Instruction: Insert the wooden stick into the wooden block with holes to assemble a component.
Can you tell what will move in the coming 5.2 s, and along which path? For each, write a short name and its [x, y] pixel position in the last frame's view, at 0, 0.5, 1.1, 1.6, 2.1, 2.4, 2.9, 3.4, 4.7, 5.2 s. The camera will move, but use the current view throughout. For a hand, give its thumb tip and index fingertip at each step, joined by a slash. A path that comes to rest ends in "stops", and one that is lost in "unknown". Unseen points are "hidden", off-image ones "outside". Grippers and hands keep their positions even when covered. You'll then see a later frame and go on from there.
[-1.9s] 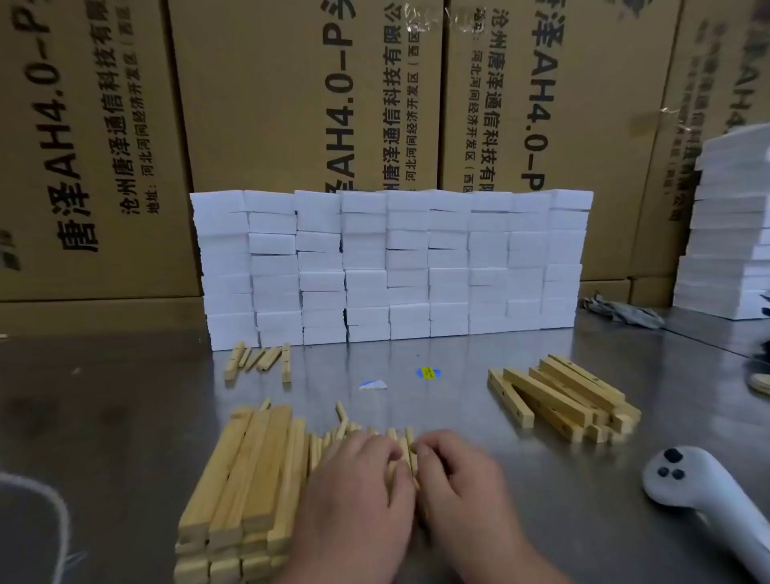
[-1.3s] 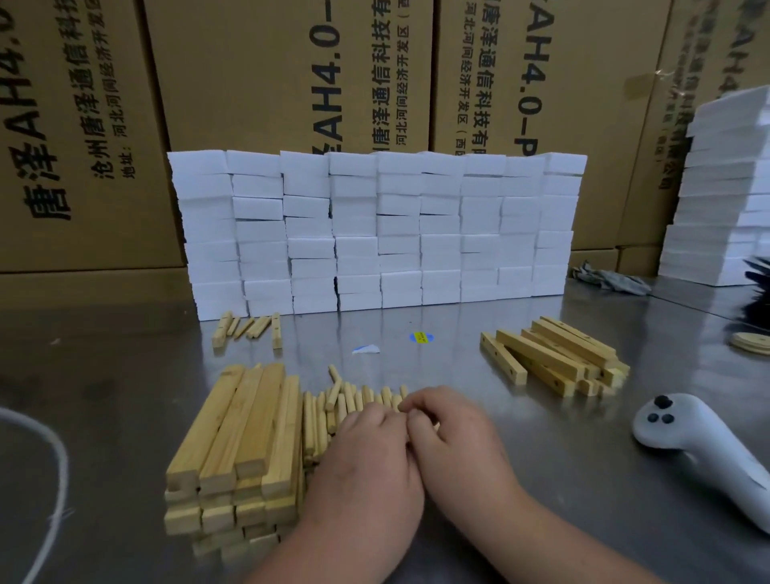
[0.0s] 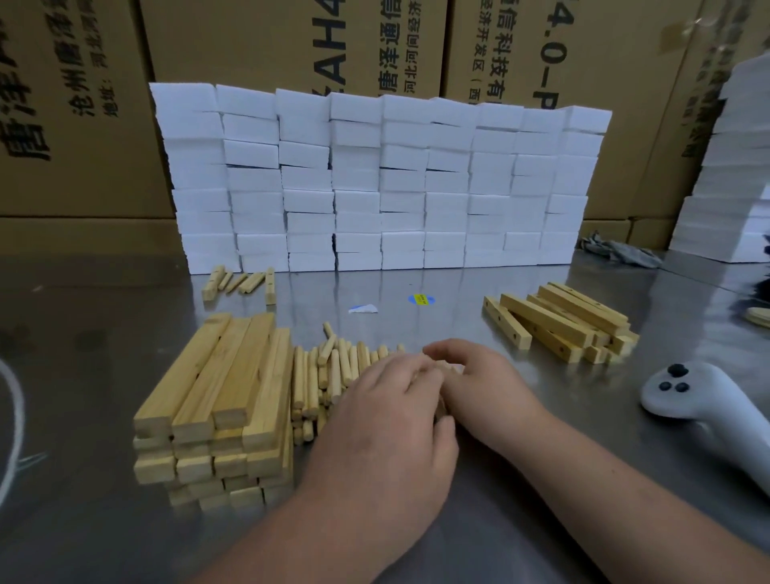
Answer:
wooden block with holes: [507, 323] [507, 323] [507, 323] [507, 323] [507, 323] [507, 323] [507, 323] [507, 323] [413, 269] [416, 286]
round wooden stick: hidden [369, 429] [369, 429] [369, 429] [369, 429] [369, 429] [476, 523] hidden hidden hidden
rectangular wooden block: [183, 372] [183, 372] [220, 356] [297, 345] [311, 345] stops
stack of wooden blocks: [219, 407] [219, 407] [254, 399] [330, 385] [347, 386] stops
pile of round wooden sticks: [355, 376] [375, 381] [389, 384] [441, 372] [428, 378] stops
right hand: [426, 367]/[413, 348] [436, 341]/[424, 329] [427, 347]/[424, 335] [458, 333]/[454, 330] [470, 330]/[465, 323] [506, 303]/[490, 297] [455, 520]/[451, 516] [417, 315]/[402, 298] [455, 295]/[441, 306] [449, 316]/[435, 301]

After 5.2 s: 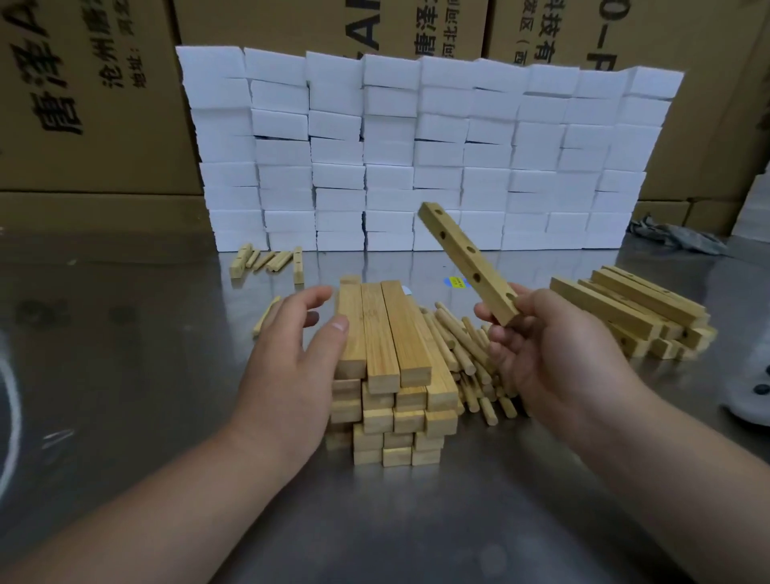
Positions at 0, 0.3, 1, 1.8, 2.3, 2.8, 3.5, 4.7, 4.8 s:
wooden block with holes: [469, 263] [510, 253] [465, 250] [457, 255] [465, 251] [451, 263] [303, 267] [357, 246] [364, 251]
rectangular wooden block: [350, 328] [350, 328] [339, 306] [348, 305] [338, 274] [367, 335] stops
left hand: [343, 305]/[346, 285] [371, 333]/[356, 287] [333, 305]/[336, 279] [337, 293]/[343, 263] [302, 281]/[315, 262] [363, 307]/[367, 273] [311, 270]/[336, 276] [329, 266]/[351, 255] [335, 271]/[354, 258]
right hand: [504, 298]/[489, 281] [506, 318]/[479, 286] [479, 296]/[488, 336] [470, 297]/[460, 330] [474, 294]/[461, 316] [469, 302]/[472, 273] [485, 327]/[479, 337] [511, 277]/[491, 275] [513, 276]/[494, 275]

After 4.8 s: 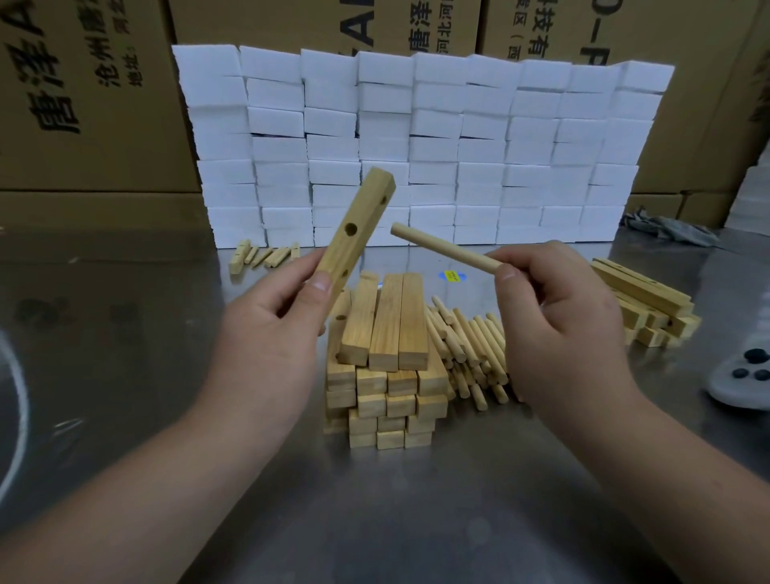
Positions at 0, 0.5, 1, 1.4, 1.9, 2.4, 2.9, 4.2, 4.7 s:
wooden block with holes: [350, 242] [364, 251] [362, 255] [361, 256] [369, 264] [368, 265] [369, 262] [316, 255] [326, 256]
round wooden stick: [449, 248] [456, 242] [455, 242] [450, 251] [457, 252] [455, 256] [452, 252] [399, 207] [405, 204]
round wooden stick: hidden hidden hidden hidden hidden hidden hidden [472, 288] [424, 274]
left hand: [328, 264]/[345, 251] [340, 275]/[362, 251] [343, 274]/[365, 249] [344, 274]/[368, 254] [355, 281]/[382, 276] [373, 291]/[390, 279] [374, 296]/[387, 269] [307, 263]/[331, 246] [313, 268]/[333, 229]
right hand: [496, 266]/[478, 266] [506, 259]/[486, 255] [506, 254]/[480, 245] [481, 269]/[456, 251] [481, 269]/[459, 250] [470, 272]/[453, 266] [473, 263]/[459, 287] [488, 279]/[474, 270] [453, 291]/[447, 281]

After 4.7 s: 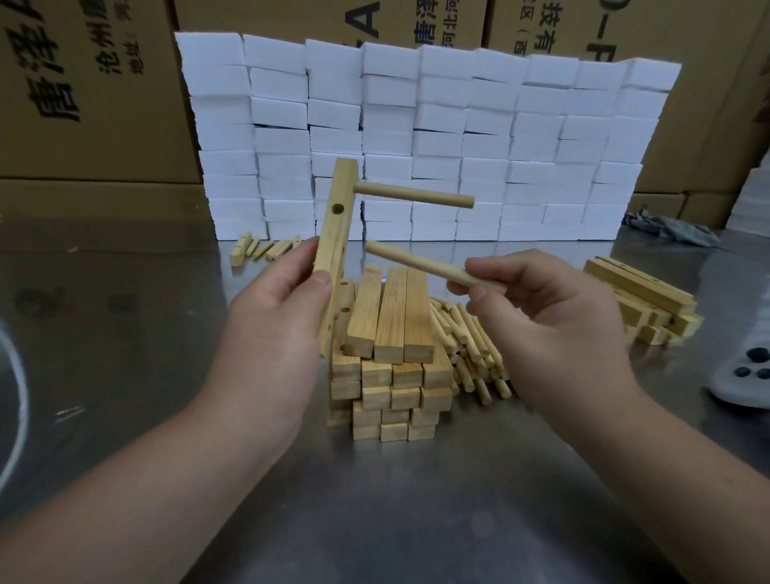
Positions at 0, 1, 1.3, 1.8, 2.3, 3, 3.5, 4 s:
wooden block with holes: [333, 247] [350, 248] [378, 246] [376, 247] [378, 248] [330, 227] [320, 246] [318, 244]
round wooden stick: [414, 195] [440, 192] [487, 200] [488, 210] [497, 218] [428, 163] [398, 185] [394, 183]
round wooden stick: [433, 266] [426, 277] [442, 286] [430, 284] [428, 283] [416, 238] [397, 239] [394, 238]
left hand: [320, 259]/[341, 219] [343, 261]/[376, 226] [362, 274]/[394, 222] [363, 275]/[388, 224] [367, 276]/[390, 217] [320, 253]/[351, 232] [318, 268]/[368, 262] [319, 263]/[363, 256]
right hand: [461, 283]/[457, 273] [448, 292]/[445, 291] [439, 294]/[414, 285] [443, 297]/[423, 274] [438, 288]/[422, 324] [509, 260]/[474, 271] [463, 349]/[476, 338] [516, 301]/[504, 299]

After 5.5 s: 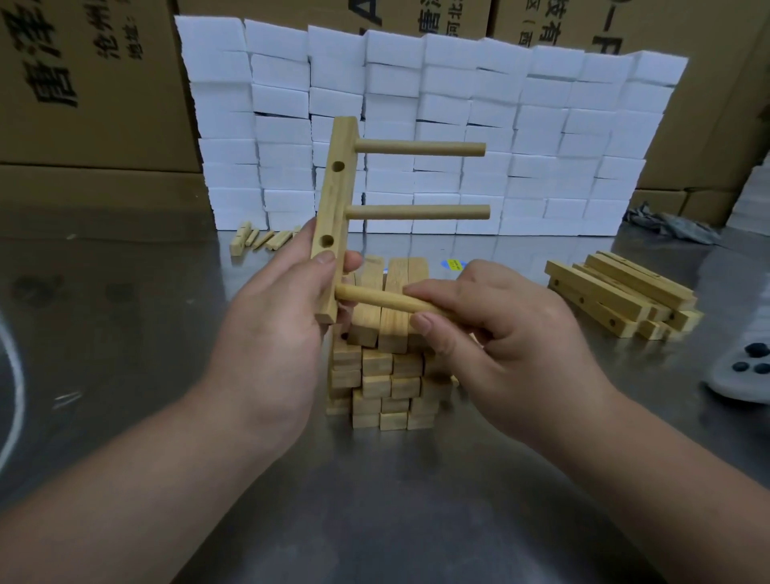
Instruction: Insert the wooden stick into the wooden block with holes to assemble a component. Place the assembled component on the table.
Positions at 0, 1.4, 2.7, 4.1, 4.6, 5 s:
wooden block with holes: [333, 214] [347, 197] [347, 207] [411, 250] [414, 260] [427, 256]
round wooden stick: [421, 148] [458, 133] [456, 139] [513, 162] [503, 176] [523, 179]
round wooden stick: [419, 212] [442, 216] [392, 149] [415, 163] [419, 177] [440, 177]
round wooden stick: [397, 301] [406, 314] [305, 161] [316, 162] [329, 176] [349, 170]
left hand: [319, 252]/[351, 210] [336, 261]/[366, 183] [266, 211]/[301, 218] [318, 243]/[312, 212] [335, 258]/[334, 234] [345, 248]/[340, 210]
right hand: [415, 305]/[392, 282] [410, 323]/[368, 302] [479, 269]/[430, 285] [484, 249]/[471, 274] [483, 255]/[468, 288] [488, 255]/[473, 269]

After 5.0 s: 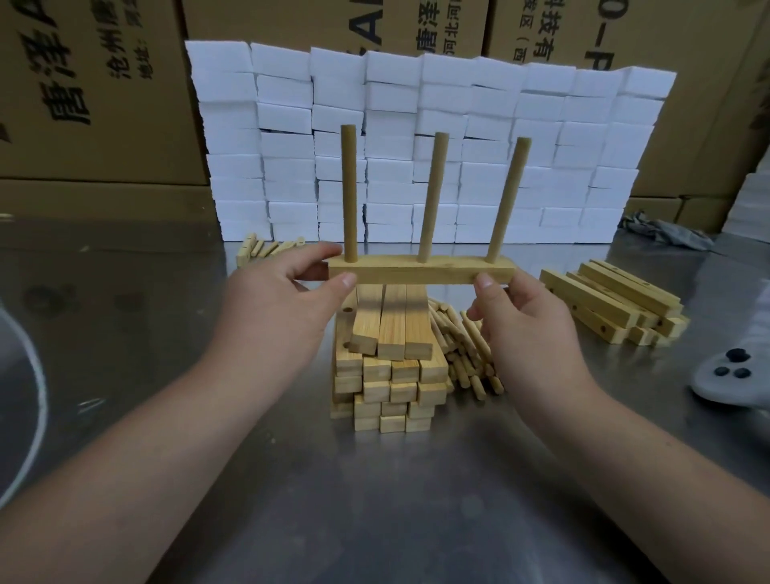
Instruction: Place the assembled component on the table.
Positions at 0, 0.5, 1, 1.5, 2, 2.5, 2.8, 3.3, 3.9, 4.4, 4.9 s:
wooden block with holes: [422, 270] [370, 228] [375, 271] [367, 273] [363, 276] [375, 271] [369, 274] hidden hidden [373, 275] [371, 275]
round wooden stick: [509, 200] [405, 174] [408, 241] [401, 244] [404, 242] [413, 243] [407, 243] [398, 263] [418, 245] [410, 245] [411, 244]
round wooden stick: [433, 197] [361, 183] [374, 242] [371, 244] [371, 242] [380, 242] [374, 243] [374, 267] [382, 246] stops
round wooden stick: [350, 193] [307, 197] [331, 249] stops
left hand: [347, 263]/[342, 228] [320, 236]/[311, 230] [330, 280]/[329, 284] [313, 272]/[320, 280] [313, 279]/[317, 282] [322, 286]/[325, 283] [316, 280]/[321, 283] [324, 280]/[330, 284] [322, 280]/[326, 287] [321, 278]/[324, 284] [308, 265]/[291, 252]
right hand: [479, 268]/[465, 281] [476, 279]/[477, 248] [470, 282]/[466, 263] [463, 289]/[448, 286] [456, 291]/[446, 288] [458, 290]/[448, 287] [460, 288]/[452, 282] [459, 290]/[449, 282] [454, 293]/[445, 293] [454, 295]/[437, 298] [455, 297]/[434, 299]

